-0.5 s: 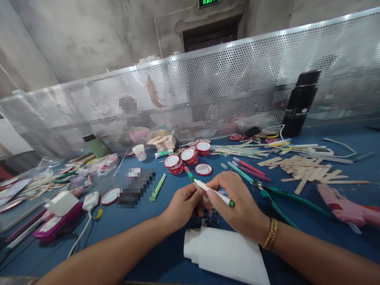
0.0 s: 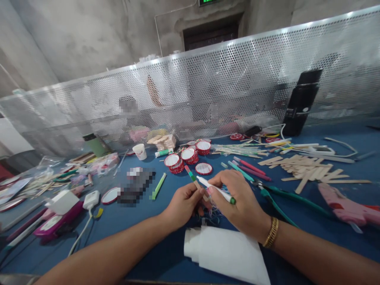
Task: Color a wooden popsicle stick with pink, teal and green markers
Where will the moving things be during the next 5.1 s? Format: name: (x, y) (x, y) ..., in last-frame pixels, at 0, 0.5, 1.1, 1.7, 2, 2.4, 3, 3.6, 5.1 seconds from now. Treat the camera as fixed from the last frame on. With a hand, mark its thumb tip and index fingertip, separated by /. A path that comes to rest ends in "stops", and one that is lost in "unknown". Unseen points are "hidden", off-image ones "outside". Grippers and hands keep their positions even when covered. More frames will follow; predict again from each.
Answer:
right hand: (212, 189)/(211, 192) (212, 189)/(211, 193) (213, 186)/(205, 183) (215, 189)/(210, 188) (215, 191)/(212, 193) (215, 189)/(213, 192) (214, 190)/(211, 192) (214, 189)/(212, 190) (217, 190)/(213, 190)

